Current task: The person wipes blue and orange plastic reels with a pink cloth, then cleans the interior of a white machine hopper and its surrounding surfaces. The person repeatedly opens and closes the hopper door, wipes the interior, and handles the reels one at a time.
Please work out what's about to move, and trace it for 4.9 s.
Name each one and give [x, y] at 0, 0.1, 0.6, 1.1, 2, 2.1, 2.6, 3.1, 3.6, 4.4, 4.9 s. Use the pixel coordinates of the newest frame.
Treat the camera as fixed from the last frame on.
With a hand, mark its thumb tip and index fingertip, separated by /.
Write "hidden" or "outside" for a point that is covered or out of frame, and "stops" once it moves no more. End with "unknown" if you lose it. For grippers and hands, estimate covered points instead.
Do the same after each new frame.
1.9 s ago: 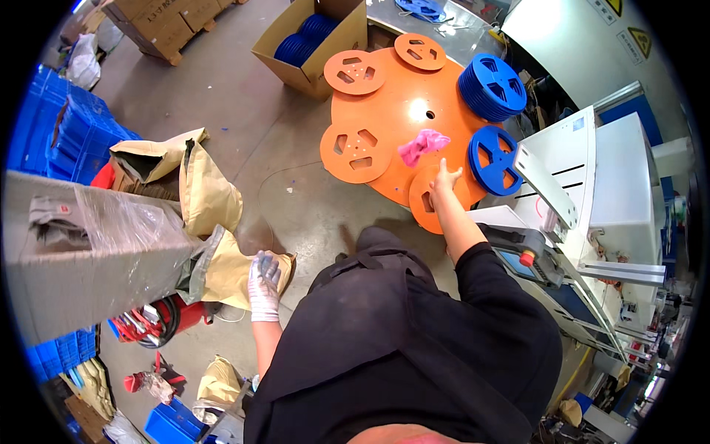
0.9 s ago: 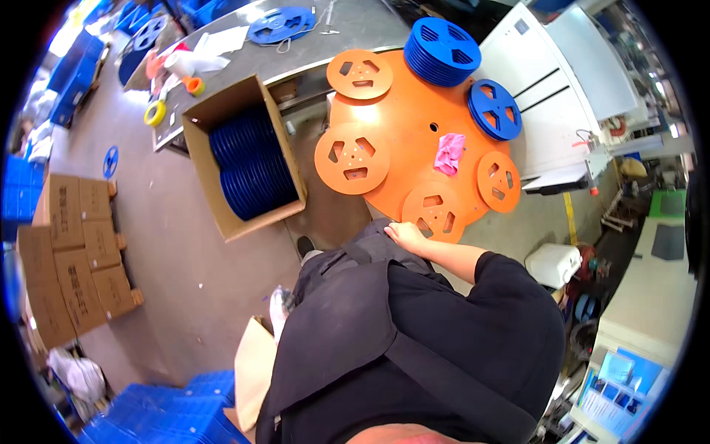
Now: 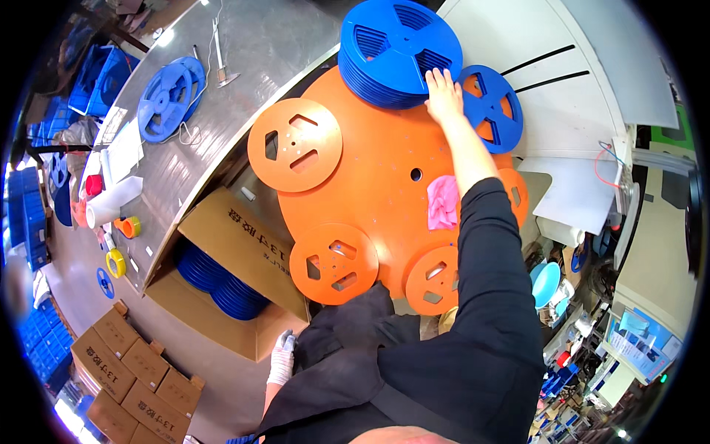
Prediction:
blue plastic reel: [402, 42] [404, 41] [387, 137] [329, 425] [342, 425] [342, 424] [371, 386] [340, 391] [337, 374] [388, 337] [467, 291]
left hand: [292, 335]/[292, 330] [291, 331]/[291, 326] [284, 292]/[286, 278] [166, 371]/[212, 316] [189, 376]/[225, 329] [189, 375]/[226, 330] [276, 359]/[263, 332] [348, 375]/[342, 354] [285, 318]/[267, 291] [281, 334]/[291, 328] [406, 223]/[410, 201]
right hand: [430, 101]/[430, 77] [432, 93]/[428, 78] [414, 228]/[412, 211] [413, 443]/[410, 433] outside/[408, 435] outside/[408, 434] [485, 363]/[468, 363] [458, 361]/[437, 363] [445, 362]/[427, 366] [468, 338]/[455, 339] [493, 324]/[485, 319]

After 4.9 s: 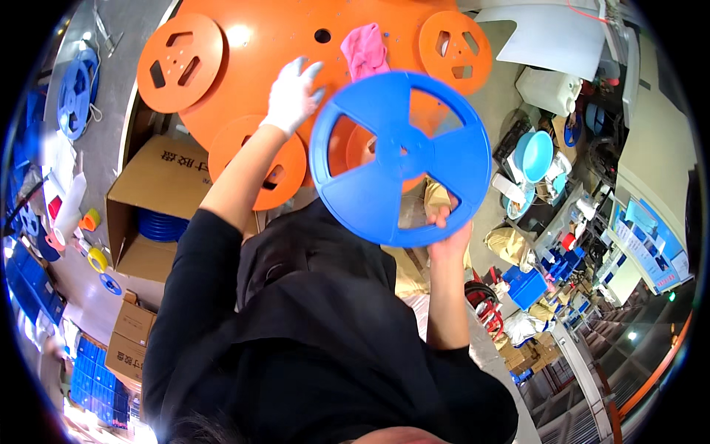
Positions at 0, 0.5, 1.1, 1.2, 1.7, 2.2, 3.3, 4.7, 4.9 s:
pink cloth: [365, 51] [369, 50] [342, 208] [281, 189] [282, 244] [209, 298] [223, 351] [214, 334] [211, 323]
blue plastic reel: [402, 154] [414, 153] [326, 200] [334, 211] [316, 224] [268, 219] [207, 245] [228, 226] [225, 219]
left hand: [322, 91]/[319, 64] [360, 54]/[367, 41] [334, 246]/[340, 228] [306, 242]/[302, 229] [279, 270]/[271, 265] [207, 304]/[162, 251] [233, 353]/[222, 311] [205, 330]/[223, 299] [196, 317]/[217, 297]
right hand: [467, 201]/[454, 195] [473, 204]/[458, 186] [417, 227]/[393, 213] [420, 235]/[391, 228] [402, 286]/[365, 266] [377, 376]/[312, 338] [231, 358]/[205, 364] [322, 335]/[321, 341] [334, 285]/[326, 291]

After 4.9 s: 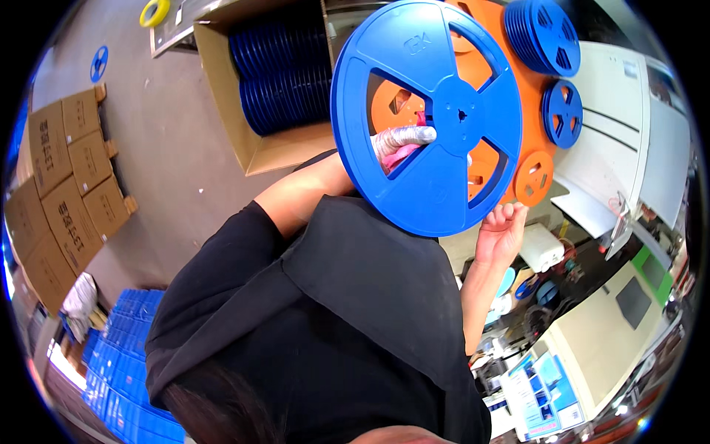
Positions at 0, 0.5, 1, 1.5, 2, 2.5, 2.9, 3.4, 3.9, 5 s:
pink cloth: [404, 150] [340, 127] [306, 133] [313, 131] [354, 157] [404, 146] [474, 251] [558, 306] [626, 268] [657, 141]
blue plastic reel: [444, 115] [401, 95] [368, 90] [376, 94] [464, 146] [498, 120] stops
left hand: [442, 131]/[465, 144] [395, 98]/[415, 101] [361, 82]/[375, 82] [362, 89]/[372, 88] [361, 126]/[362, 135] [413, 124]/[414, 120] [482, 251]/[494, 242] [557, 284]/[562, 277] [621, 257]/[626, 253] [639, 229]/[645, 241]
right hand: [527, 207]/[515, 208] [505, 179]/[503, 171] [481, 173]/[476, 164] [496, 176]/[469, 148] [498, 202]/[494, 190] [440, 184]/[431, 176] [477, 251]/[476, 241] [559, 312]/[561, 305] [635, 273]/[635, 267] [658, 137]/[656, 130]

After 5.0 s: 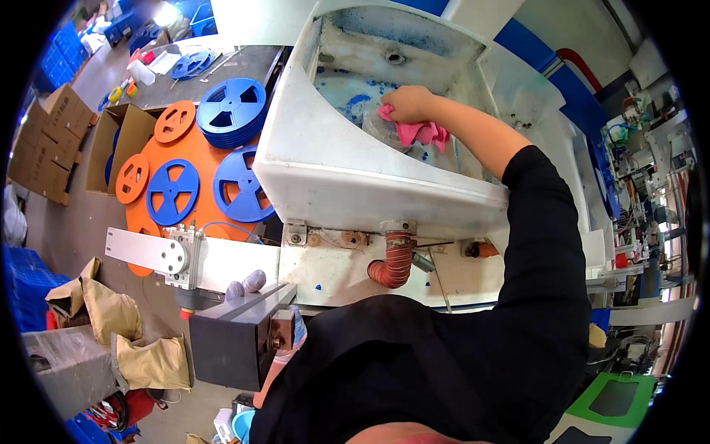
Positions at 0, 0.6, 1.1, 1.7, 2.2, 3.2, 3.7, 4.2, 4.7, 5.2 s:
pink cloth: [417, 130] [406, 123] [425, 72] [409, 121] [396, 115] [403, 87] [392, 120] [420, 94] [410, 128] [394, 120]
left hand: [283, 294]/[239, 297] [290, 299]/[227, 283] [276, 295]/[226, 276] [286, 298]/[229, 287] [281, 301]/[225, 288] [261, 283]/[284, 277] [260, 289]/[286, 289] [272, 287]/[286, 293] [267, 284]/[287, 284] [286, 306]/[253, 287]
right hand: [394, 114]/[391, 109] [398, 120]/[394, 112] [415, 62]/[398, 51] [411, 108]/[394, 103] [393, 115]/[383, 109] [408, 73]/[398, 67] [390, 117]/[392, 108] [409, 86]/[405, 75] [399, 112]/[393, 109] [407, 120]/[400, 118]

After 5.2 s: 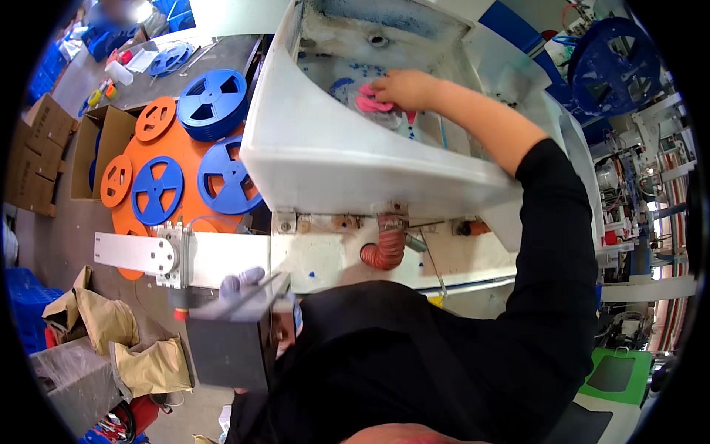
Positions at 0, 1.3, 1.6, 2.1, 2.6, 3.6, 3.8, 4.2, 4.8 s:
pink cloth: [379, 102] [273, 376] [173, 352] [159, 300] [158, 217] [157, 150] stops
blue plastic reel: [158, 190] [158, 190] [158, 190] [158, 190] [158, 190] [158, 190] [158, 190] [156, 190] [95, 217]
left hand: [283, 295]/[249, 277] [237, 418]/[216, 414] outside unknown
right hand: [393, 101]/[386, 99] [287, 384]/[253, 355] [179, 363]/[176, 362] [146, 267]/[147, 267] [157, 203]/[165, 205] [156, 150]/[165, 151] [148, 199]/[158, 197] [146, 205]/[157, 195] [85, 261]/[90, 254]

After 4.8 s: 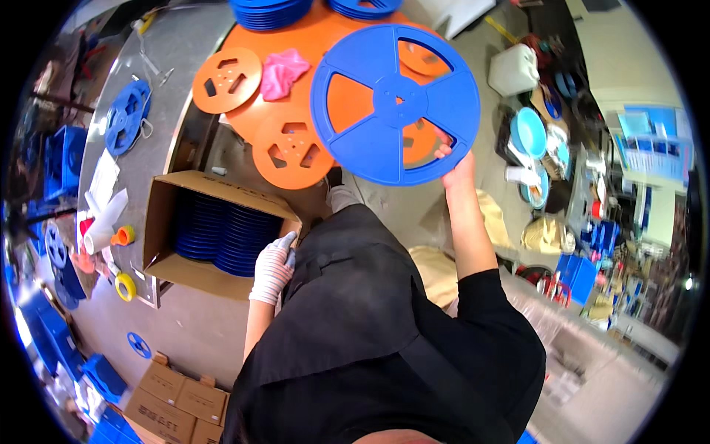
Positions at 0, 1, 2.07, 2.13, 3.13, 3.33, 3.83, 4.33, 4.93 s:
blue plastic reel: [397, 102] [505, 304] [466, 319] [466, 318] hidden hidden hidden hidden hidden
stack of blue reels: [270, 11] [270, 11] [270, 11] [270, 11] [270, 11] [270, 11] [270, 11] outside [281, 2]
yellow woven sack: [413, 284] [413, 284] [431, 279] [432, 278] [432, 281] [445, 272] hidden hidden hidden
left hand: [292, 251]/[294, 235] [441, 292]/[455, 275] [459, 285]/[465, 263] [457, 280]/[466, 262] [434, 260]/[440, 245] [375, 243]/[372, 229] [346, 215]/[339, 204] [346, 201]/[340, 194] [349, 196]/[345, 188]
right hand: [460, 131]/[448, 122] [490, 329]/[485, 321] [444, 343]/[440, 340] [443, 341]/[439, 338] [428, 305]/[426, 305] [445, 264]/[453, 254] [276, 37]/[280, 17] [238, 27]/[255, 13] [270, 24]/[271, 21]

